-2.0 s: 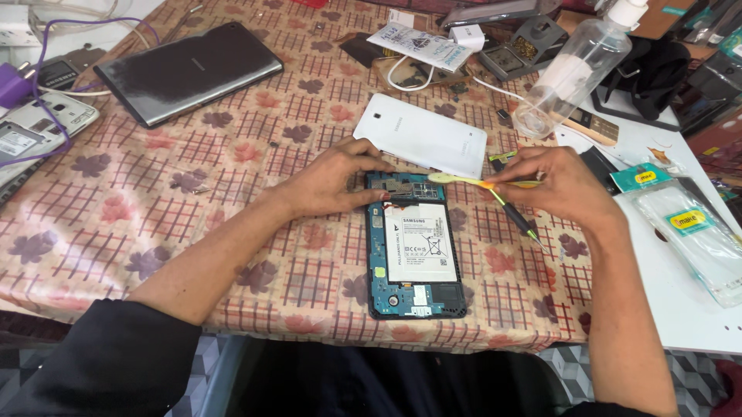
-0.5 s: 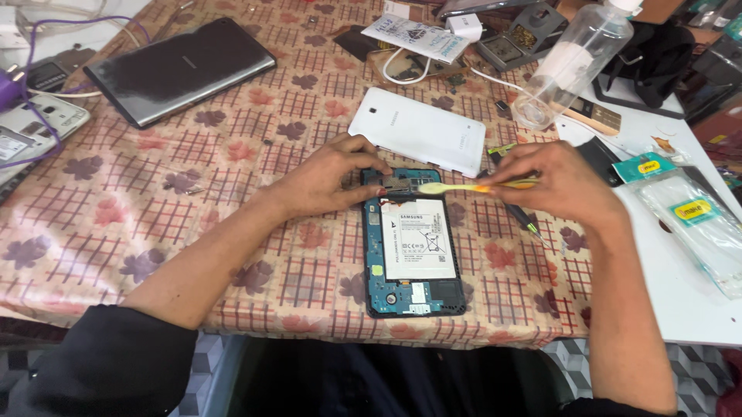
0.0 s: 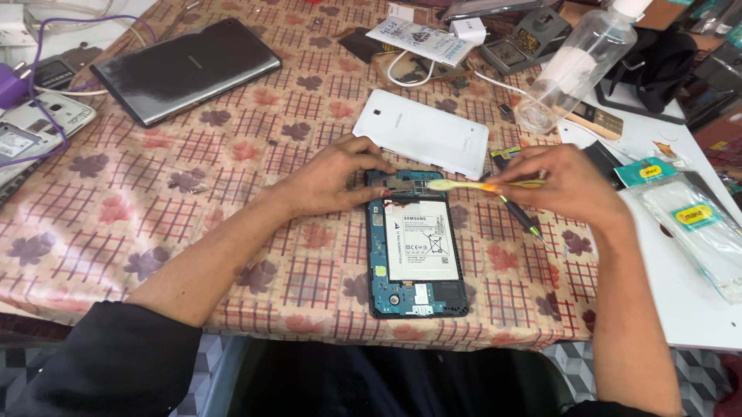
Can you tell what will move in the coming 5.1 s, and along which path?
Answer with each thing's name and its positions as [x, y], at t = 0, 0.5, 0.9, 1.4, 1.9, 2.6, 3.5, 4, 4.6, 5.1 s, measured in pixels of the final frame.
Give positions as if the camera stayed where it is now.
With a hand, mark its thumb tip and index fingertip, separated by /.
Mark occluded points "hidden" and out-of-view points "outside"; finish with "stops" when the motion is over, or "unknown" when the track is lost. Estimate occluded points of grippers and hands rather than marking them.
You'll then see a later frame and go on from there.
yellow and orange toothbrush: [488, 186] [558, 146] [549, 166] [536, 169] stops
black and green screwdriver: [517, 213] [517, 213] [517, 213] [510, 212] [504, 162] [408, 129] [401, 136] [424, 136] stops
left hand: [382, 198]/[391, 172] [370, 162]/[382, 145] [355, 201]/[356, 187] [349, 199]/[352, 187] [351, 193]/[350, 183] [349, 170]/[359, 165] [347, 171]/[365, 158] [370, 180]/[373, 159] [370, 182]/[375, 158] [365, 183]/[383, 165]
right hand: [501, 196]/[490, 180] [564, 159]/[560, 140] [546, 165]/[552, 140] [492, 210]/[497, 199] [522, 134]/[518, 136] [403, 135]/[419, 103] [409, 139]/[423, 116] [434, 135]/[450, 118] stops

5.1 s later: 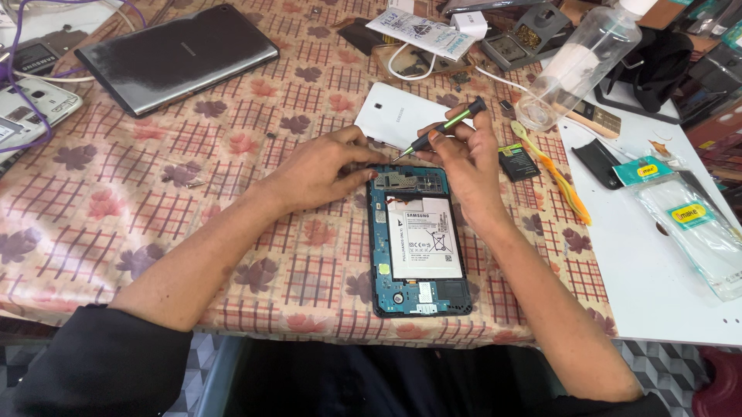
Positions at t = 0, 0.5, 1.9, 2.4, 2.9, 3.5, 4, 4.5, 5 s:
black and green screwdriver: [436, 132] [410, 125] [405, 124] [416, 127] [388, 149] [384, 152] [441, 197] [450, 241] [437, 250]
left hand: [366, 180]/[384, 162] [367, 180]/[384, 165] [371, 179]/[379, 163] [368, 180]/[377, 164] [358, 177]/[372, 165] [359, 177]/[364, 168] [396, 251]/[411, 221] [389, 324]/[425, 287] [388, 325]/[413, 286]
right hand: [434, 134]/[451, 117] [400, 133]/[442, 77] [403, 135]/[422, 85] [397, 128]/[443, 88] [376, 162]/[420, 106] [374, 165]/[415, 113] [438, 214]/[463, 139] [451, 261]/[467, 182] [439, 270]/[448, 192]

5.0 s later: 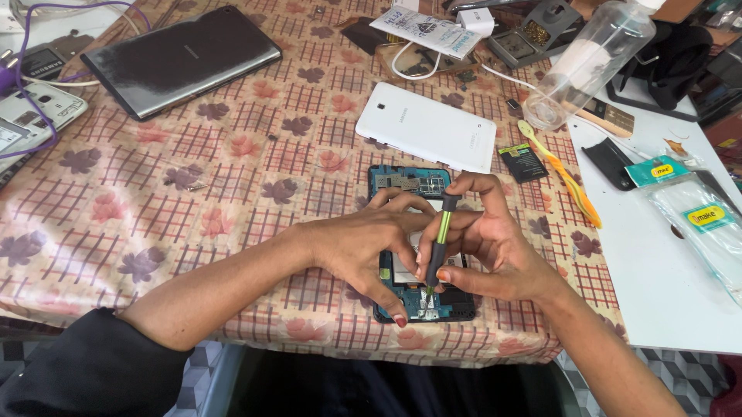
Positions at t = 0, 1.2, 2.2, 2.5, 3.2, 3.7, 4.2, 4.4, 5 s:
black and green screwdriver: [438, 253] [435, 255] [437, 256] [444, 252] [439, 257] [463, 290] [452, 290] [458, 311] [473, 230]
left hand: [389, 328]/[415, 288] [390, 331]/[412, 289] [404, 337]/[426, 271] [417, 337]/[435, 263] [395, 344]/[426, 275] [404, 237]/[421, 191] [405, 195]/[409, 165] [404, 198]/[408, 167] [404, 202]/[409, 171]
right hand: [440, 272]/[449, 194] [437, 273]/[443, 197] [439, 278]/[449, 203] [447, 270]/[463, 194] [443, 279]/[453, 205] [460, 322]/[475, 287] [441, 323]/[461, 262] [458, 325]/[470, 297] [491, 189]/[519, 161]

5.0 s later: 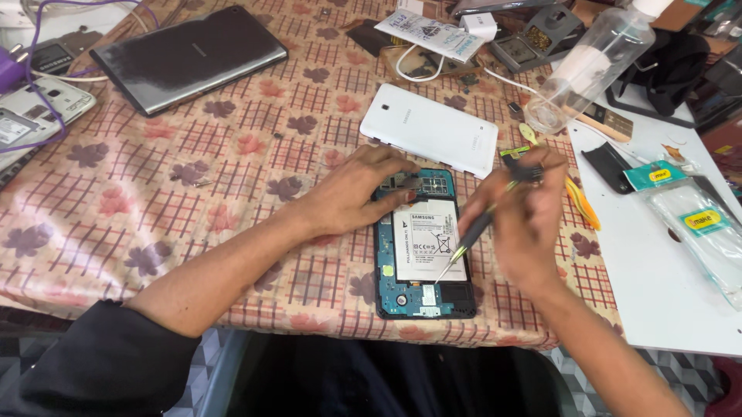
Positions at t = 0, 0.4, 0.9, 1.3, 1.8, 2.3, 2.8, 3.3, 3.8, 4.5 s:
black and green screwdriver: [478, 227] [494, 140] [498, 121] [523, 108] [465, 172] [438, 194] [433, 186] [472, 150] [475, 151] [467, 169]
white tablet back cover: [429, 130] [429, 130] [439, 133] [472, 124] [396, 136] [323, 121] [321, 121] [348, 130] [406, 198] [428, 249]
left hand: [409, 199]/[414, 169] [380, 163]/[386, 129] [376, 155]/[383, 118] [378, 157]/[378, 112] [350, 97]/[353, 61] [331, 98]/[332, 69] [327, 90]/[351, 90] [332, 92]/[351, 100] [392, 156]/[391, 137] [394, 226]/[401, 171]
right hand: [497, 186]/[524, 159] [461, 187]/[489, 122] [461, 170]/[491, 111] [503, 126]/[505, 110] [449, 178]/[428, 155] [440, 207]/[415, 196] [440, 194]/[416, 188] [442, 155]/[427, 143] [442, 159]/[441, 130] [449, 193]/[433, 167]

